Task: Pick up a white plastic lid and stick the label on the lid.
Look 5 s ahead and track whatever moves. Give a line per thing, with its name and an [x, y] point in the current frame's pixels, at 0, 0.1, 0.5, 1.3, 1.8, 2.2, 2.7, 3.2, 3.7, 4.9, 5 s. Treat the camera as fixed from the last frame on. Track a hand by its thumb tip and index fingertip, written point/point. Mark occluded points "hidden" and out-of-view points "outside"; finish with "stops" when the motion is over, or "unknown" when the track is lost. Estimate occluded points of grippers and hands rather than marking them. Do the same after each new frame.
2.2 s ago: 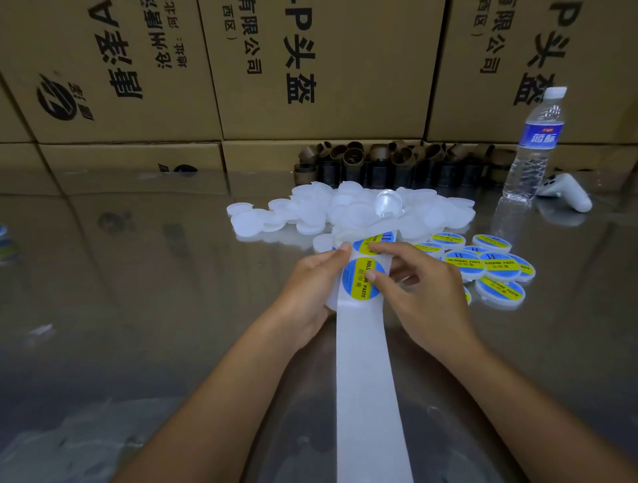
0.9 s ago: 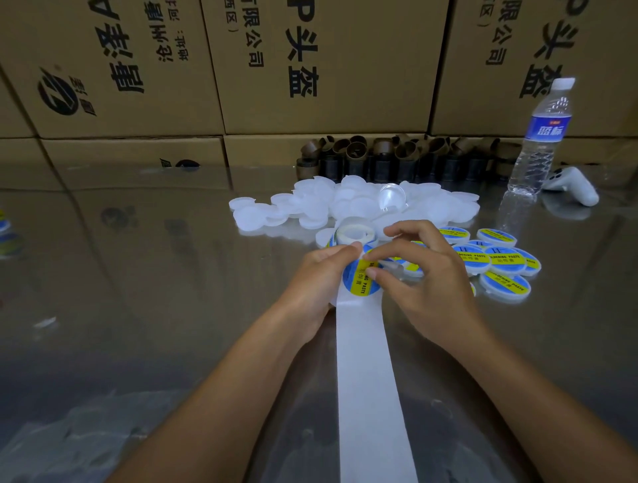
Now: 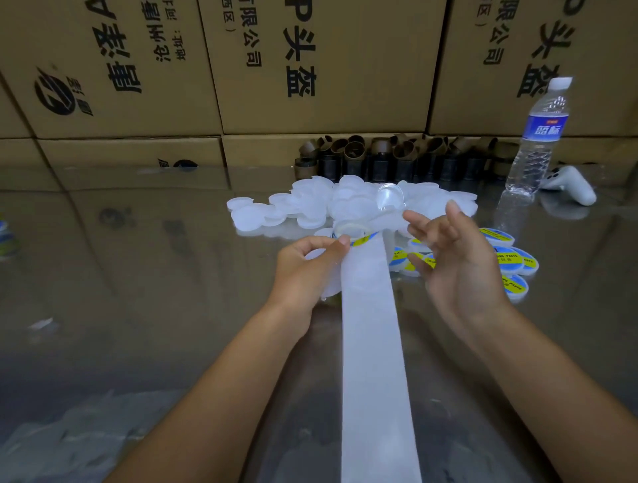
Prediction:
label roll with white backing strip: [371, 324] [375, 339] stops
white plastic lid: [327, 271] [321, 263] [338, 250] [366, 277] [368, 282] [368, 279] [371, 279] [375, 277] [375, 281] [375, 240] [376, 240]
round blue and yellow label: [412, 215] [419, 207] [424, 195] [372, 271] [370, 281] [371, 280] [372, 279] [375, 277] [375, 281] [375, 240] [376, 240]
round blue and yellow label: [363, 240] [358, 255] stops
left hand: [347, 236]/[347, 249] [331, 236]/[330, 233] [354, 232]/[346, 219] [342, 214]/[399, 249] [342, 217]/[385, 257] [339, 214]/[388, 255] [343, 214]/[397, 257] [350, 217]/[406, 247] [378, 241]/[394, 258] [370, 233]/[374, 231] [374, 239]/[375, 232]
right hand: [435, 204]/[435, 241] [431, 210]/[425, 212] [419, 218]/[432, 186] [366, 256]/[354, 253] [362, 273]/[347, 267] [362, 272]/[349, 266] [364, 267]/[345, 255] [372, 257]/[354, 242] [373, 255]/[392, 197] [372, 244]/[374, 236] [378, 236]/[382, 227]

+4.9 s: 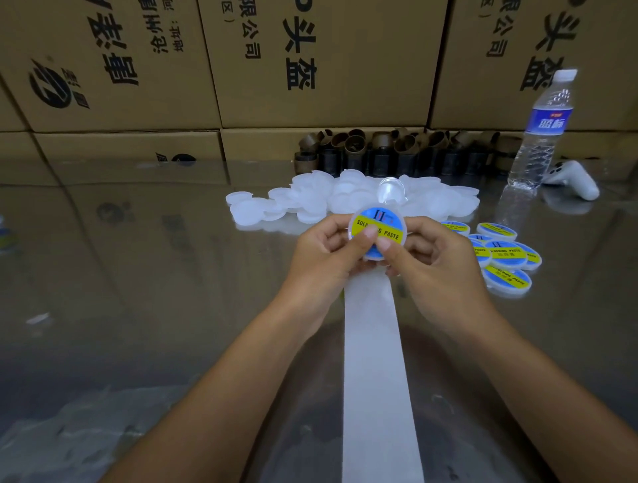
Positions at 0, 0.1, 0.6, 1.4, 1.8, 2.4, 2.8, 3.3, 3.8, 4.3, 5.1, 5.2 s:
label roll with white backing strip: [372, 329] [372, 329] [372, 329] [372, 329] [372, 329] [372, 329] [372, 329] [372, 329] [372, 329] [372, 329] [393, 322] [383, 327]
white plastic lid: [378, 233] [379, 233] [378, 228] [471, 217] [465, 246] stops
round blue and yellow label: [378, 233] [379, 233] [378, 228] [471, 215] [465, 244] stops
white plastic lid: hidden hidden hidden hidden hidden hidden hidden [311, 204] [370, 241] [349, 241] [349, 268] [346, 272]
round blue and yellow label: hidden hidden hidden [360, 255] [360, 255] [360, 255] [360, 255] [360, 255] [360, 255] [360, 255] [386, 251] [382, 254]
left hand: [372, 226]/[376, 224] [376, 233]/[377, 226] [384, 245]/[377, 227] [347, 224]/[356, 227] [326, 230]/[334, 233] [301, 223]/[309, 214] [327, 228]/[319, 231] [316, 203]/[305, 191] [374, 234]/[386, 216] [341, 202]/[365, 215] [357, 222]/[374, 241] [363, 226]/[378, 240]
right hand: [374, 237]/[376, 229] [380, 230]/[384, 221] [390, 228]/[395, 214] [481, 223]/[485, 195] [467, 249]/[493, 230] [441, 242]/[451, 213] [433, 241]/[438, 215] [436, 243]/[433, 222] [394, 226]/[382, 231] [373, 243]/[382, 243] [395, 242]/[404, 211] [392, 245]/[400, 218]

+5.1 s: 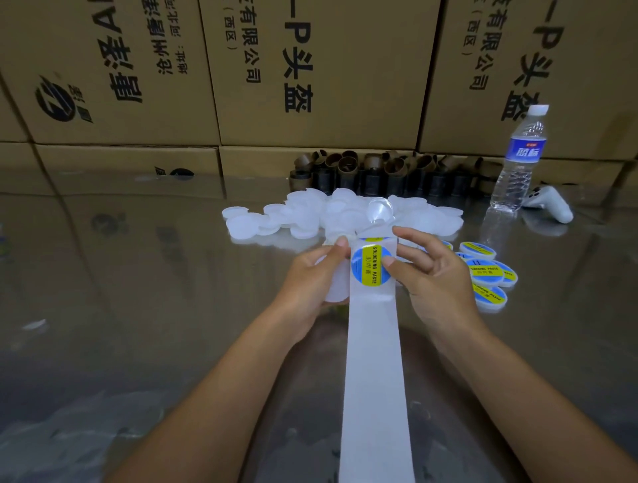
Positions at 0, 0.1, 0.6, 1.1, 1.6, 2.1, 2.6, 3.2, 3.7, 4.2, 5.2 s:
label roll with white backing strip: [374, 331] [365, 334] [360, 340] [357, 344] [364, 345] [376, 356] stops
white plastic lid: [337, 282] [334, 285] [335, 296] [332, 298] [329, 282] [307, 269] [354, 276] [356, 280] [358, 284] [359, 284] [368, 282]
round blue and yellow label: [372, 266] [368, 269] [369, 277] [367, 280] [387, 247] [410, 211] [404, 226] [364, 280] [364, 282] [362, 284] [370, 281]
left hand: [346, 239]/[361, 256] [351, 243]/[365, 255] [358, 252]/[373, 263] [356, 255]/[368, 264] [351, 251]/[358, 264] [302, 230]/[315, 246] [345, 253]/[371, 252] [351, 251]/[379, 256] [349, 245]/[389, 261] [338, 235]/[392, 259] [353, 238]/[398, 260]
right hand: [380, 257]/[388, 229] [377, 261]/[384, 236] [370, 270]/[367, 255] [366, 271]/[363, 261] [420, 216]/[410, 268] [400, 234]/[420, 198] [409, 227]/[412, 204] [355, 268]/[343, 264] [355, 272]/[338, 270] [352, 273]/[339, 271] [360, 264]/[346, 233]

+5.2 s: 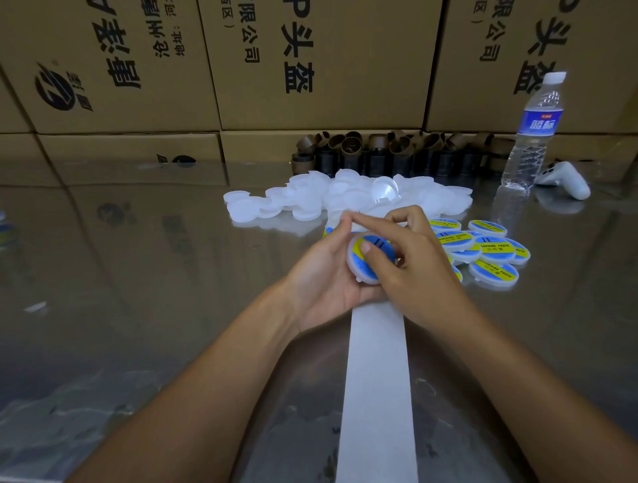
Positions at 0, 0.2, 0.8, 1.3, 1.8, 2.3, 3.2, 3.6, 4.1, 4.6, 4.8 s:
white plastic lid: [371, 259] [371, 260] [370, 249] [372, 236] [362, 230] [384, 214] [458, 238] stops
round blue and yellow label: [373, 258] [371, 260] [370, 249] [372, 236] [362, 229] [384, 213] [458, 236] stops
white plastic lid: hidden hidden hidden hidden hidden hidden hidden hidden [329, 198] [358, 202] [361, 226]
left hand: [354, 213]/[402, 235] [373, 236]/[400, 236] [364, 226]/[378, 228] [375, 234]/[378, 220] [378, 240]/[375, 218] [355, 220]/[355, 207] [303, 210]/[311, 201] [334, 207]/[329, 216] [314, 194]/[317, 190] [351, 199]/[361, 188] [365, 225]/[379, 215]
right hand: [362, 240]/[346, 207] [383, 232]/[378, 189] [371, 221]/[371, 225] [384, 211]/[379, 221] [378, 215]/[373, 217] [392, 215]/[396, 199] [457, 241]/[466, 227] [416, 240]/[417, 224] [406, 242]/[402, 228] [393, 224]/[398, 187] [376, 222]/[385, 183]

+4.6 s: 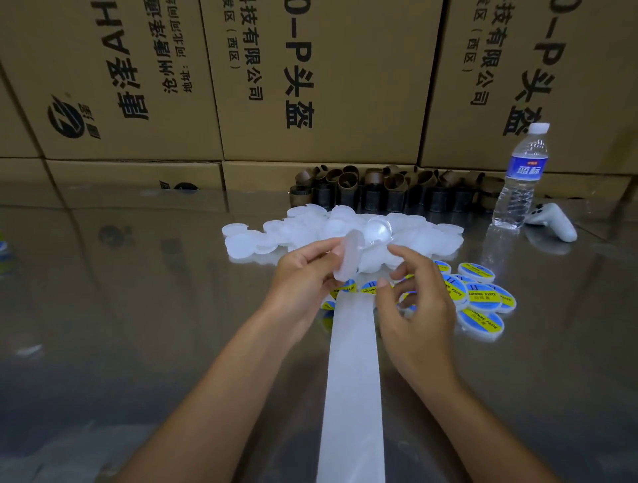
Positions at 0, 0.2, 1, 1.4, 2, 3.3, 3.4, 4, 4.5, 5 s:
label roll with white backing strip: [354, 354] [354, 354] [354, 354] [363, 362] [382, 355] [347, 366] [344, 367] hidden hidden [353, 352]
white plastic lid: [348, 255] [350, 279] [345, 274] [314, 269] [275, 267] [304, 270] [300, 270] hidden hidden [315, 294]
left hand: [341, 251]/[351, 243] [354, 278]/[367, 270] [349, 251]/[367, 242] [317, 248]/[328, 237] [294, 260]/[291, 247] [341, 250]/[335, 265] [336, 249]/[333, 263] unknown
right hand: [381, 279]/[384, 248] [365, 278]/[373, 242] [364, 273]/[356, 287] [355, 286]/[353, 288] [365, 290]/[360, 294] [318, 341]/[317, 342] [322, 350]/[319, 358] unknown

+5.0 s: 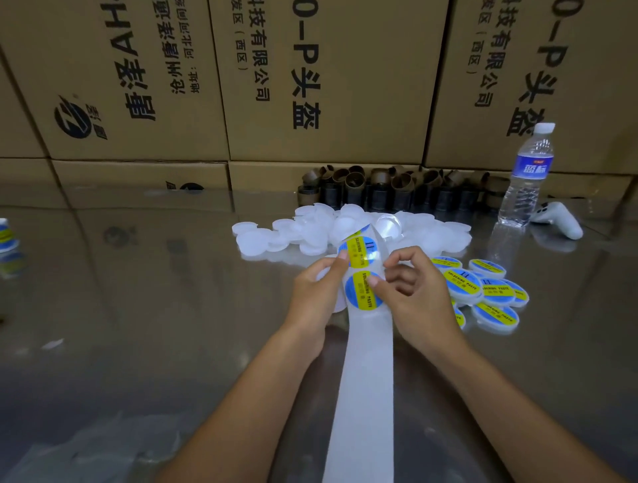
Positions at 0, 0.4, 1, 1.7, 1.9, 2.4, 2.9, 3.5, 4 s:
label roll with white backing strip: [370, 347] [371, 358] [365, 359] [348, 356] [349, 353] [352, 354] [366, 359] stops
white plastic lid: [334, 289] [340, 305] [336, 307] [326, 284] [323, 278] [312, 277] [345, 287] [351, 292] [360, 295]
round blue and yellow label: [365, 291] [370, 289] [367, 290] [353, 298] [366, 302] [365, 253] [384, 238] [365, 287] [361, 294]
left hand: [347, 252]/[358, 265] [357, 267]/[372, 273] [358, 269]/[369, 274] [346, 267]/[357, 273] [346, 266]/[354, 275] [337, 273]/[336, 273] [314, 245]/[361, 262] [319, 242]/[370, 270] [325, 243]/[382, 270]
right hand: [366, 276]/[384, 266] [373, 279]/[368, 261] [371, 277]/[365, 261] [371, 292]/[356, 288] [379, 257]/[375, 293] [401, 244]/[376, 258] [385, 252]/[389, 234] [376, 273]/[352, 266] [362, 281]/[345, 274]

